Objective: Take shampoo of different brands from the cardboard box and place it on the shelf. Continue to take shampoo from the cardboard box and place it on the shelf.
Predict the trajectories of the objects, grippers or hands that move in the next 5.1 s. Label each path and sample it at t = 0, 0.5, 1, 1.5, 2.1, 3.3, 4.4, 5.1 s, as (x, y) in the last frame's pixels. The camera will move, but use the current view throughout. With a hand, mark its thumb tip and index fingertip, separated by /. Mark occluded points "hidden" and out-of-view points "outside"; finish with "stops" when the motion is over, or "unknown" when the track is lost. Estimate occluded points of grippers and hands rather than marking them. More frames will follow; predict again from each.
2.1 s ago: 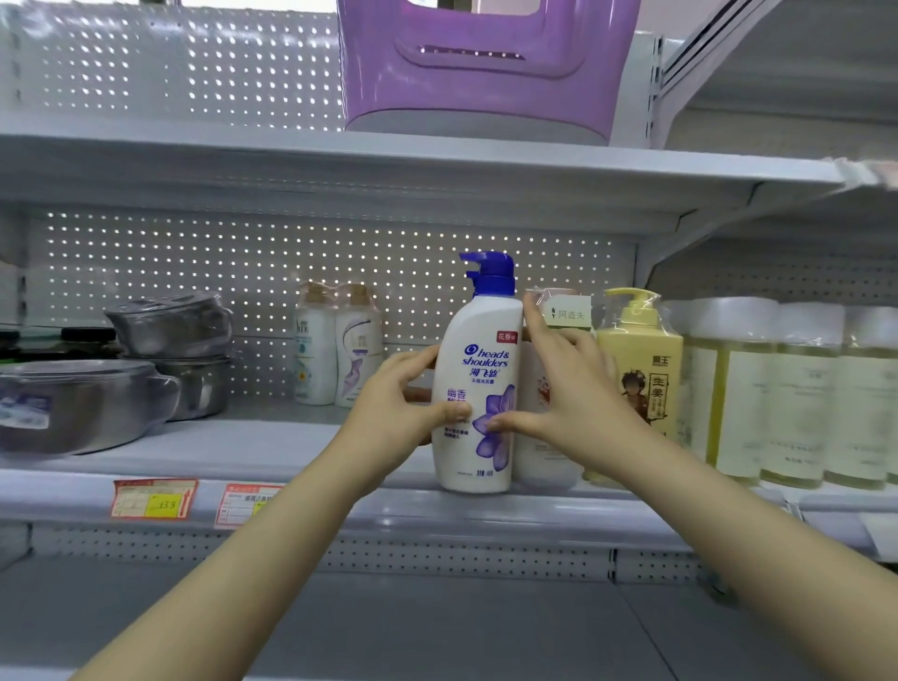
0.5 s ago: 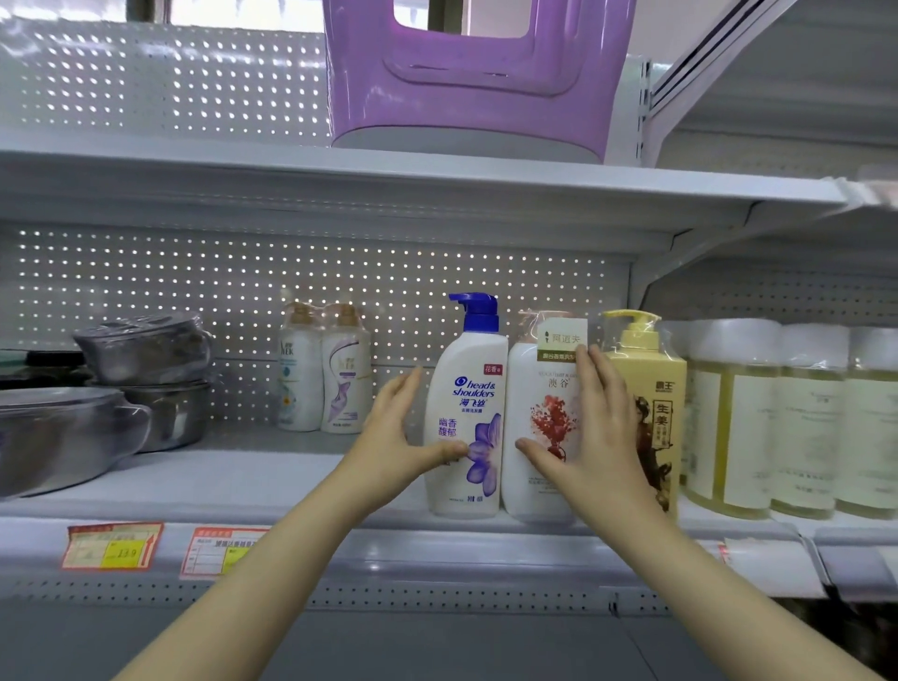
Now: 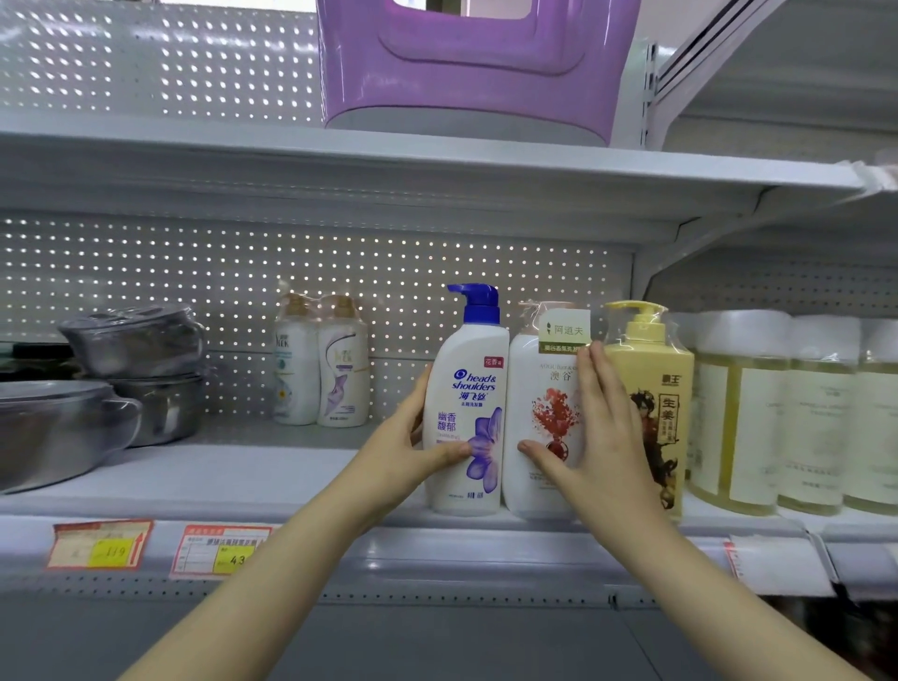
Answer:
white Head & Shoulders bottle with blue pump: (467, 410) (467, 410) (466, 409) (467, 410) (469, 410) (467, 409) (518, 549) hidden
left hand: (474, 449)/(460, 370) (473, 449)/(456, 371) (455, 422)/(450, 371) (466, 430)/(471, 399) (479, 447)/(463, 395) (493, 443)/(468, 409) outside unknown
right hand: (517, 439)/(583, 341) (516, 439)/(584, 343) (518, 442)/(582, 346) (519, 443)/(581, 349) (515, 440)/(580, 349) (518, 437)/(580, 346) outside outside

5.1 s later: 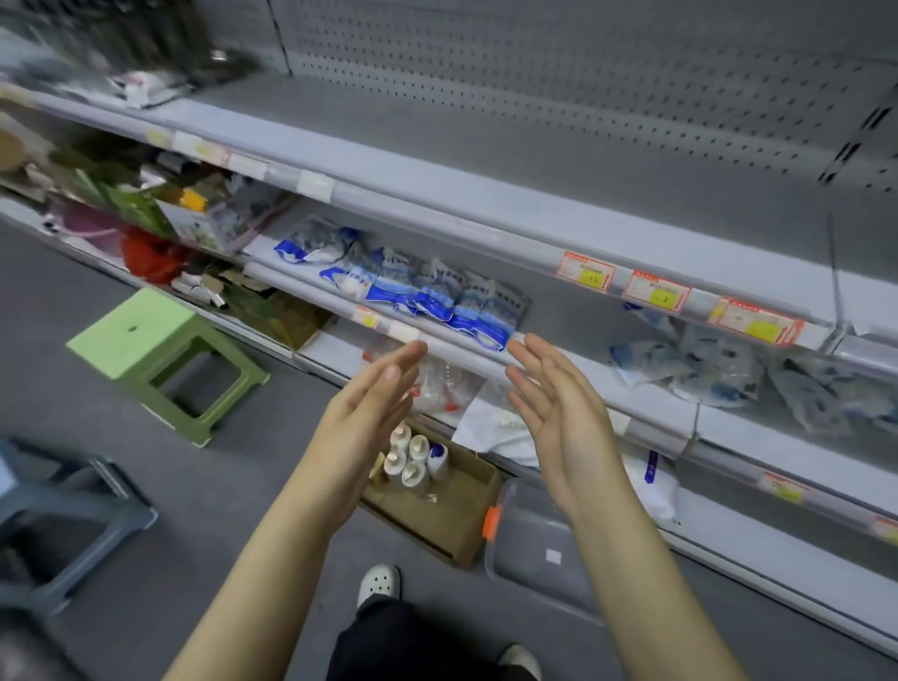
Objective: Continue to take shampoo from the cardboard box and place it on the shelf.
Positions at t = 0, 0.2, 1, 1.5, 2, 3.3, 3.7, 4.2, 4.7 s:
white Head & Shoulders bottle with blue pump: (438, 461) (438, 461) (438, 461) (438, 461) (438, 461) (441, 477) (433, 474) (388, 414) (295, 310)
yellow ginger shampoo pump bottle: (376, 465) (376, 465) (376, 465) (376, 465) (372, 464) (375, 489) (374, 486) (329, 432) (250, 319)
left hand: (404, 367)/(423, 344) (348, 368)/(371, 355) (316, 425)/(328, 425) (356, 466)/(359, 467) (369, 460)/(363, 456) (377, 490)/(361, 481) (370, 485)/(360, 472) (319, 424)/(311, 416) (200, 272)/(209, 266)
right hand: (539, 357)/(524, 337) (477, 363)/(466, 346) (383, 416)/(379, 409) (409, 438)/(410, 442) (430, 460)/(433, 445) (437, 485)/(446, 463) (429, 482)/(438, 462) (378, 411)/(391, 400) (247, 263)/(292, 271)

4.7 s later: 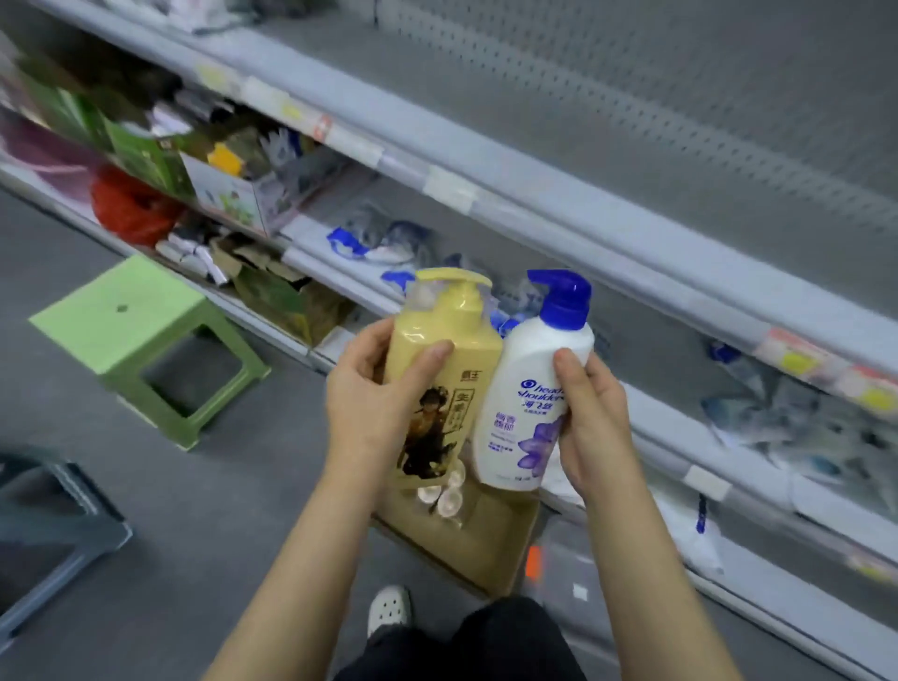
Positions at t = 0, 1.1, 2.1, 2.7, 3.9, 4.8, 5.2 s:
white Head & Shoulders bottle with blue pump: (530, 393) hidden hidden outside outside outside outside
yellow ginger shampoo pump bottle: (439, 386) hidden hidden outside outside stops

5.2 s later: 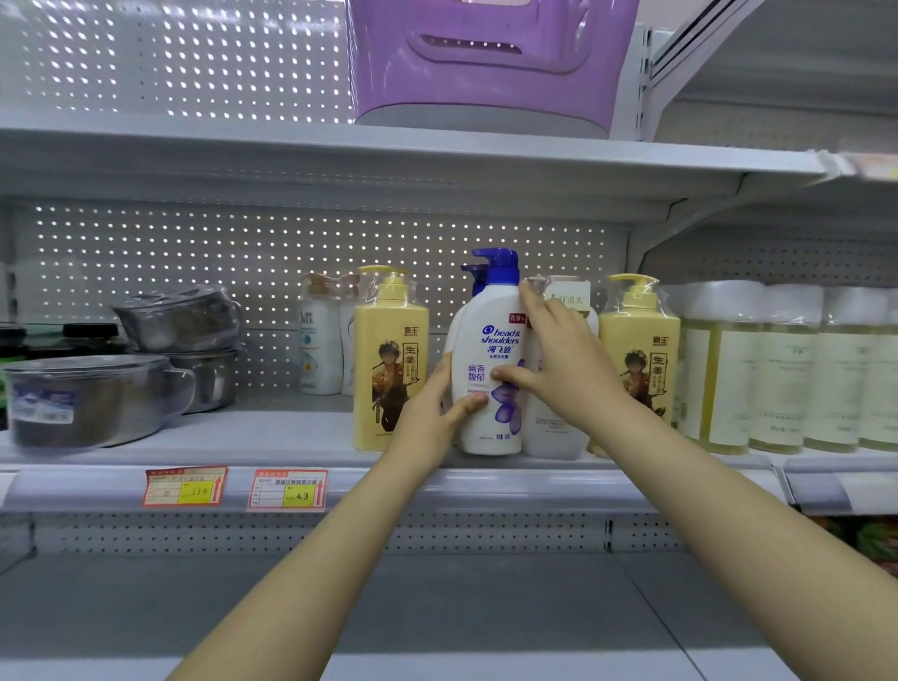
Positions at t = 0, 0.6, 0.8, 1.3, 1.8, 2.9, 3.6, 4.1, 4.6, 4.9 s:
yellow ginger shampoo pump bottle: (391, 368) (391, 368) (391, 368) (391, 368) (391, 368) (374, 353) (601, 344) (677, 363) (657, 371) (654, 371)
left hand: (487, 391)/(475, 352) (482, 390)/(470, 361) (488, 391)/(469, 362) (488, 399)/(469, 367) (491, 399)/(474, 372) (379, 389)/(366, 356) (607, 392)/(587, 341) (680, 404)/(642, 340) (660, 406)/(625, 343) (654, 405)/(616, 344)
right hand: (491, 366)/(522, 273) (486, 367)/(507, 282) (492, 370)/(513, 285) (515, 377)/(544, 296) (543, 389)/(565, 312) (438, 389)/(449, 341) (609, 378)/(625, 311) (684, 392)/(698, 335) (665, 398)/(681, 341) (663, 400)/(673, 343)

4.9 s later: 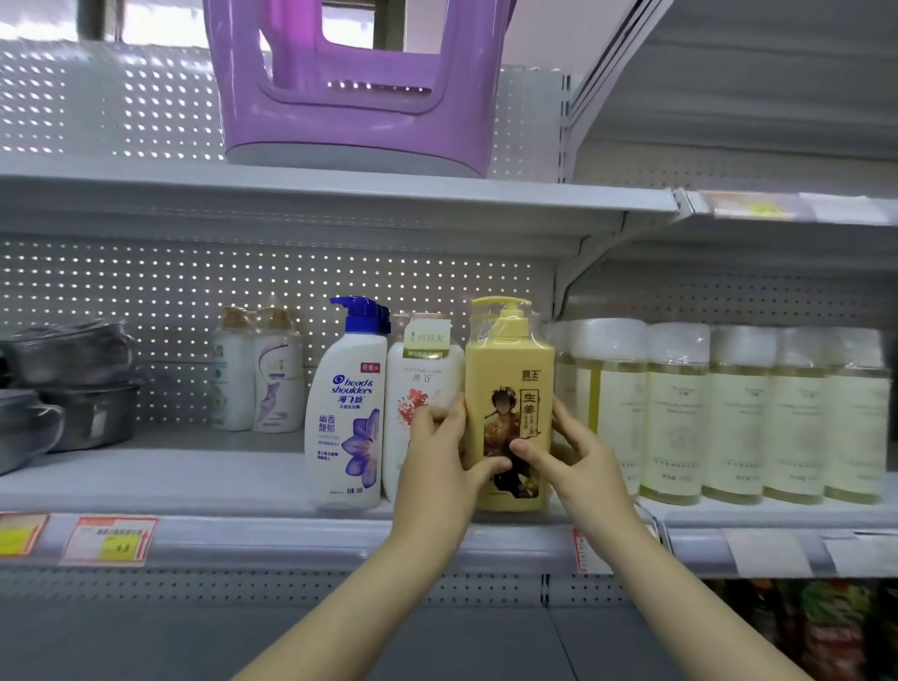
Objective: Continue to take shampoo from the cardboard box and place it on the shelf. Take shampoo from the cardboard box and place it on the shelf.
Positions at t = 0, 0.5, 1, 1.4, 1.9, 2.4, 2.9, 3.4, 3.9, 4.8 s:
left hand: (506, 451)/(473, 384) (503, 445)/(462, 377) (503, 442)/(460, 374) (485, 468)/(465, 407) (471, 465)/(460, 415) (459, 458)/(446, 396) outside/(297, 650) outside outside unknown
right hand: (510, 446)/(539, 384) (509, 442)/(536, 385) (511, 446)/(532, 389) (505, 445)/(534, 390) (506, 442)/(526, 385) (515, 422)/(562, 360) outside/(371, 648) outside outside outside

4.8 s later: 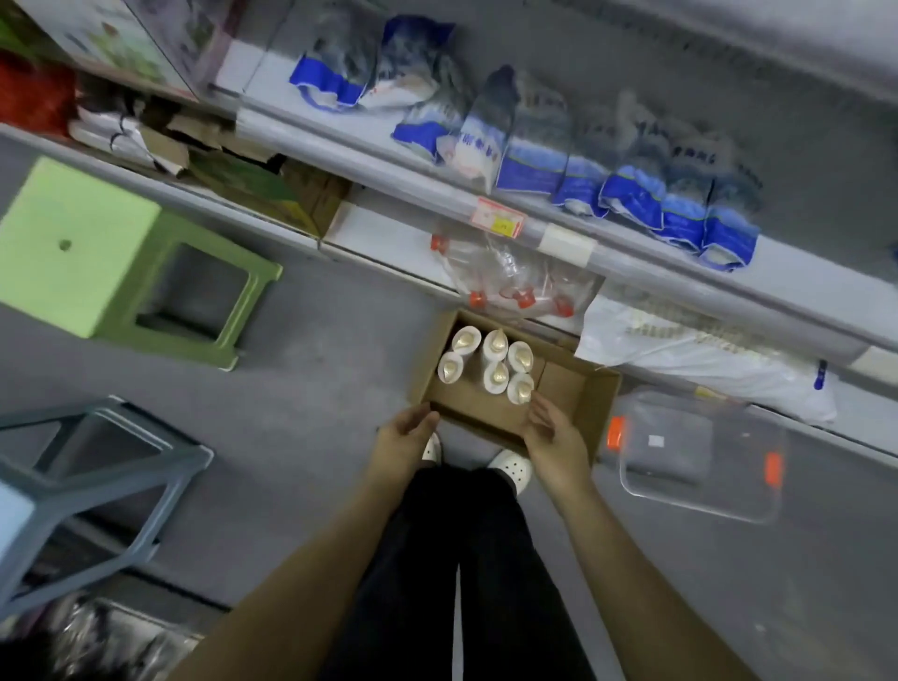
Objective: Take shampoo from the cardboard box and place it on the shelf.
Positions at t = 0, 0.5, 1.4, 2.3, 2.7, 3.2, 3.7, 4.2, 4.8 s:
twin pack of white Slek bottles with gold pumps: (521, 372) (521, 372) (519, 371) (522, 371) (531, 390) (534, 387) (497, 354) (577, 234) hidden
left hand: (436, 418)/(433, 412) (473, 405)/(466, 404) (496, 407)/(493, 411) (486, 410)/(482, 413) (510, 430)/(500, 418) (529, 418)/(507, 385) (491, 385)/(470, 347) (723, 30)/(575, 75) unknown
right hand: (520, 421)/(527, 397) (511, 403)/(519, 385) (516, 393)/(523, 376) (518, 389)/(531, 373) (528, 392)/(539, 387) (524, 386)/(535, 388) (537, 381)/(569, 329) (731, 273)/(661, 181) unknown

